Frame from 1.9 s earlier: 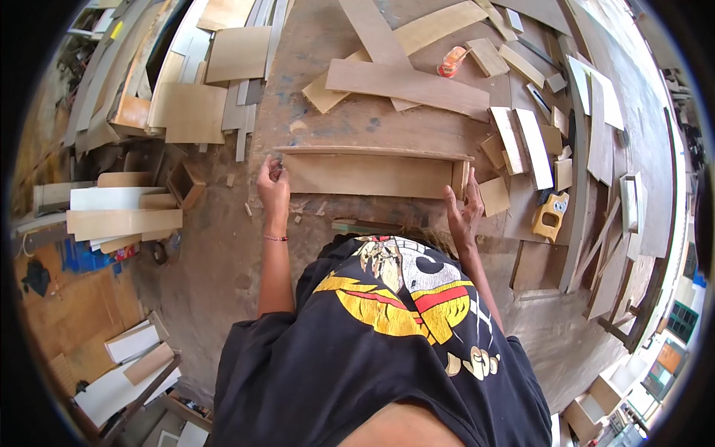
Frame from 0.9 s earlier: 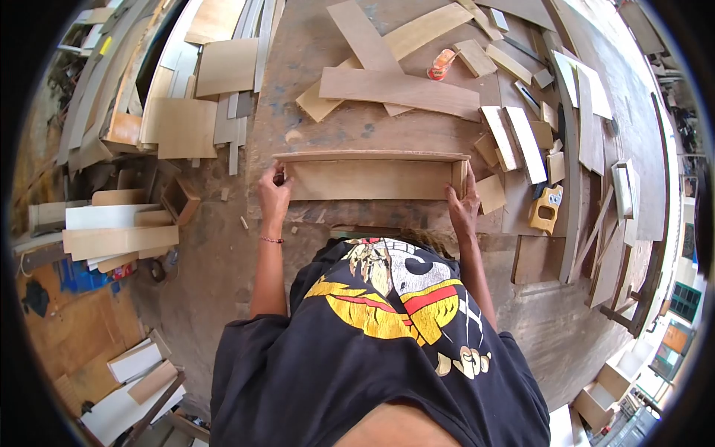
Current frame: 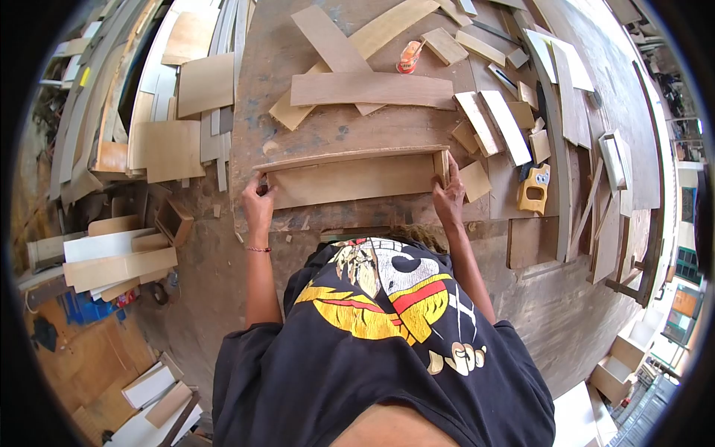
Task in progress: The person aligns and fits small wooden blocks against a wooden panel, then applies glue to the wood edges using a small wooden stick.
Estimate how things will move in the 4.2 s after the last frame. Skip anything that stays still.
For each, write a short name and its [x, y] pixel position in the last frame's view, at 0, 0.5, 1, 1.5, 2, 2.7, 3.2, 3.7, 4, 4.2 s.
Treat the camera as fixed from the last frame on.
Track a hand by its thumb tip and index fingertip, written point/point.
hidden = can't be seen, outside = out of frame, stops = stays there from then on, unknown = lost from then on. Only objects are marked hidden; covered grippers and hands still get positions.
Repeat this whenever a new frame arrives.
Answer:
long plywood side panel: [352, 153] [351, 153] [355, 154] [390, 151] [373, 150] [373, 156] [354, 160] [346, 160] stops
left hand: [273, 189]/[264, 173] [274, 189]/[265, 172] [276, 190]/[265, 175] [321, 149]/[313, 117] [427, 159]/[442, 143] [423, 152]/[443, 147] [418, 157]/[435, 149] [417, 155]/[432, 155] stops
right hand: [435, 177]/[447, 150] [433, 176]/[448, 152] [430, 180]/[455, 151] [429, 192]/[465, 164] [439, 191]/[450, 166] [438, 190]/[449, 164] [438, 196]/[451, 164] [442, 194]/[441, 166] [442, 194]/[441, 167] [435, 190]/[443, 164]

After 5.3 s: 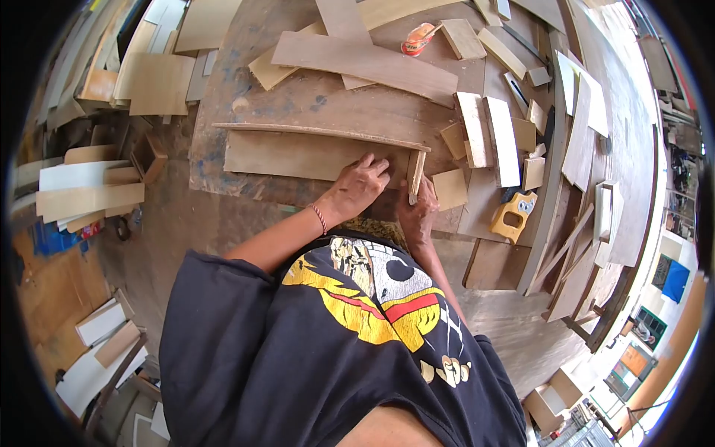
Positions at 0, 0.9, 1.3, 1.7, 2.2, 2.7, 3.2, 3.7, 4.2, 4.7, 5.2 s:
left hand: [377, 183]/[378, 179] [378, 182]/[380, 179] [376, 183]/[380, 178] [377, 182]/[379, 178] [377, 184]/[385, 176] [380, 185]/[392, 170] [387, 190]/[398, 168] [389, 191]/[402, 169] [388, 188]/[400, 170] [390, 187]/[395, 171] [387, 186]/[391, 173]
right hand: [405, 183]/[415, 166] [394, 195]/[422, 164] [407, 185]/[413, 173] [405, 189]/[414, 171] [400, 194]/[426, 168] [408, 192]/[423, 170] [432, 192]/[426, 184] [427, 200]/[436, 183] [411, 199]/[431, 179] [405, 193]/[424, 171] [404, 194]/[421, 171]

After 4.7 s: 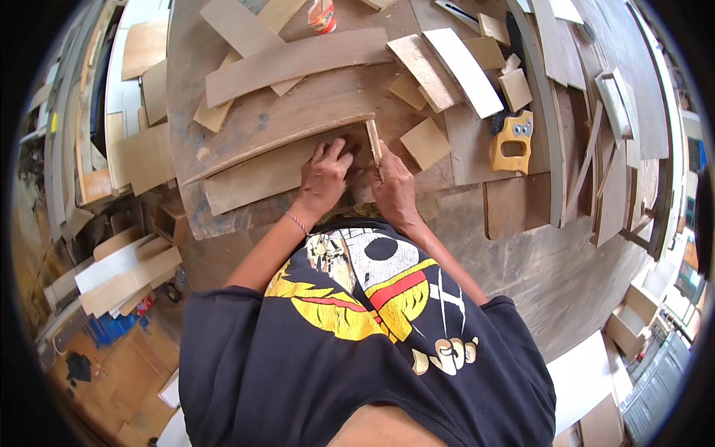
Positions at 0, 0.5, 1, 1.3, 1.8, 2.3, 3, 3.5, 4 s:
long plywood side panel: [277, 142] [277, 142] [277, 142] [277, 142] [277, 142] [277, 142] [263, 144] [259, 147] [253, 151]
left hand: [356, 169]/[354, 151] [353, 170]/[351, 154] [350, 169]/[347, 158] [350, 168]/[348, 157] [339, 173]/[342, 164] [328, 183]/[322, 161] [245, 200]/[207, 199] [254, 198]/[206, 200] [256, 197]/[210, 196]
right hand: [374, 169]/[381, 139] [373, 169]/[380, 139] [369, 166]/[377, 137] [374, 165]/[377, 140] [372, 161]/[390, 134] [298, 126]/[312, 105] [251, 162]/[248, 146] [250, 159]/[249, 151] [253, 159]/[246, 153]

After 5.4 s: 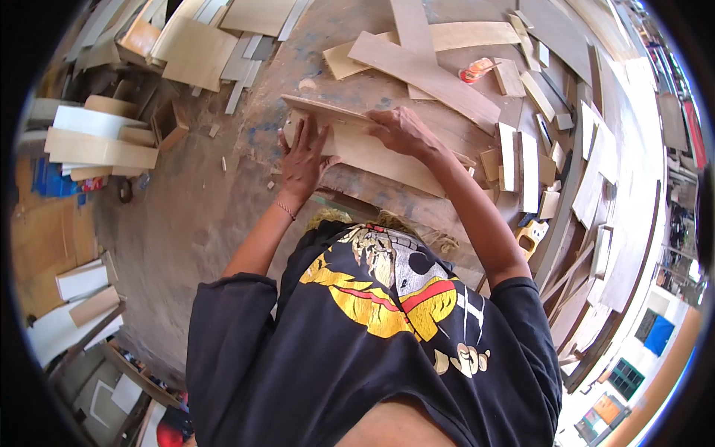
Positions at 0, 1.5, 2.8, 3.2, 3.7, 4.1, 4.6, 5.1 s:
long plywood side panel: [369, 121] [402, 135] [396, 132] [387, 134] [383, 131] stops
left hand: [337, 159]/[326, 126] [421, 175]/[429, 156] [464, 164]/[466, 162] [464, 163]/[466, 160] [462, 164]/[464, 162] [467, 162]/[464, 158] [465, 161]/[461, 163] [464, 163]/[459, 162]
right hand: [366, 128]/[366, 120] [500, 153]/[514, 147] [454, 192]/[466, 180] [454, 190]/[467, 179] [454, 188]/[464, 179] [445, 186]/[474, 182] [456, 194]/[467, 184] [461, 204]/[471, 196]

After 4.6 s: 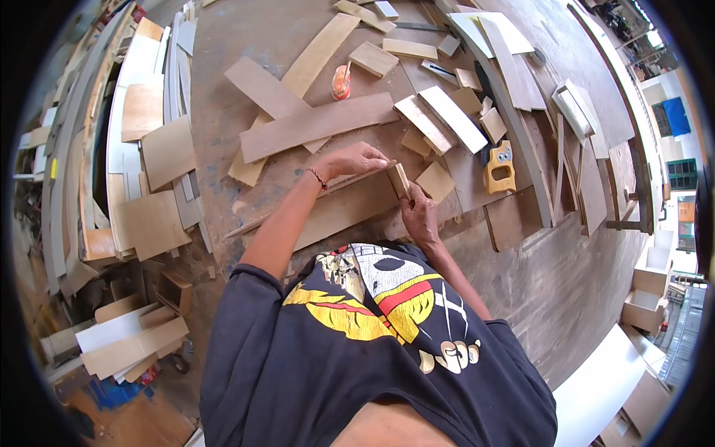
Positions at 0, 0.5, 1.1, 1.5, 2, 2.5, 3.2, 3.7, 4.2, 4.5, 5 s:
small square plywood block: [399, 181] [408, 184] [407, 166] [411, 167] [414, 159] stops
small square plywood block: [373, 59] [373, 59] [373, 59] [373, 59] [373, 59] [373, 59] [373, 59] [373, 59] [373, 59] [371, 57] [385, 69]
short pale wooden board: [423, 124] [423, 124] [423, 124] [423, 124] [423, 124] [419, 119] [413, 113] [437, 103] [446, 115] stops
left hand: [386, 165]/[387, 167] [386, 168]/[385, 168] [388, 163]/[384, 155] [386, 153]/[392, 139] [368, 134]/[371, 126] [362, 155]/[348, 142] [367, 146]/[360, 134] [408, 131]/[399, 121] [391, 119]/[381, 110] [377, 118]/[368, 111] [375, 121]/[368, 112]
right hand: [401, 195]/[404, 180] [414, 197]/[417, 184] [412, 178]/[418, 164] [409, 175]/[427, 156] [388, 35]/[387, 24] [385, 107]/[394, 97] [418, 139]/[423, 119] [447, 122]/[450, 107] [404, 96]/[413, 80] [378, 75]/[394, 53] [395, 72]/[401, 62]

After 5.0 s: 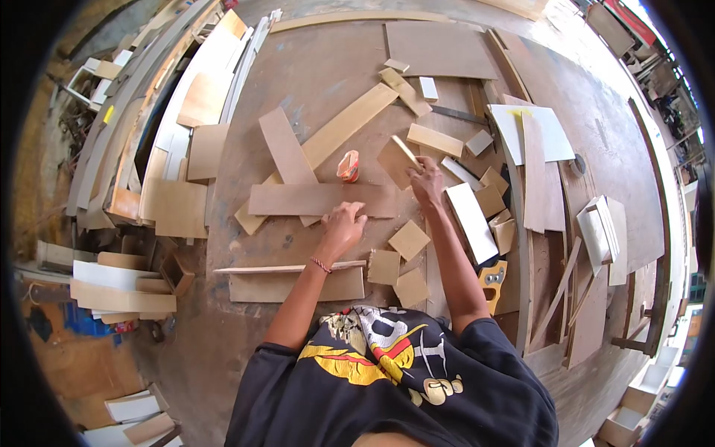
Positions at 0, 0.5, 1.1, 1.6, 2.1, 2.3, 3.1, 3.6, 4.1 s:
small square plywood block: [399, 161] [392, 274] [362, 281] [357, 283] [361, 286] [359, 281] [359, 275] [376, 279] [404, 221]
left hand: [363, 218]/[362, 206] [352, 241]/[351, 232] [350, 272]/[353, 263] [349, 268]/[354, 260] [351, 267]/[355, 261] [350, 267]/[355, 261] [341, 265]/[357, 262] [356, 272]/[356, 254] [375, 263]/[375, 245]
right hand: [405, 168]/[416, 157] [400, 266]/[411, 252] [357, 282]/[371, 271] [354, 276]/[366, 275] [365, 276]/[377, 274] [354, 274]/[368, 269] [343, 270]/[372, 259] [383, 273]/[397, 266] [416, 221]/[435, 212]

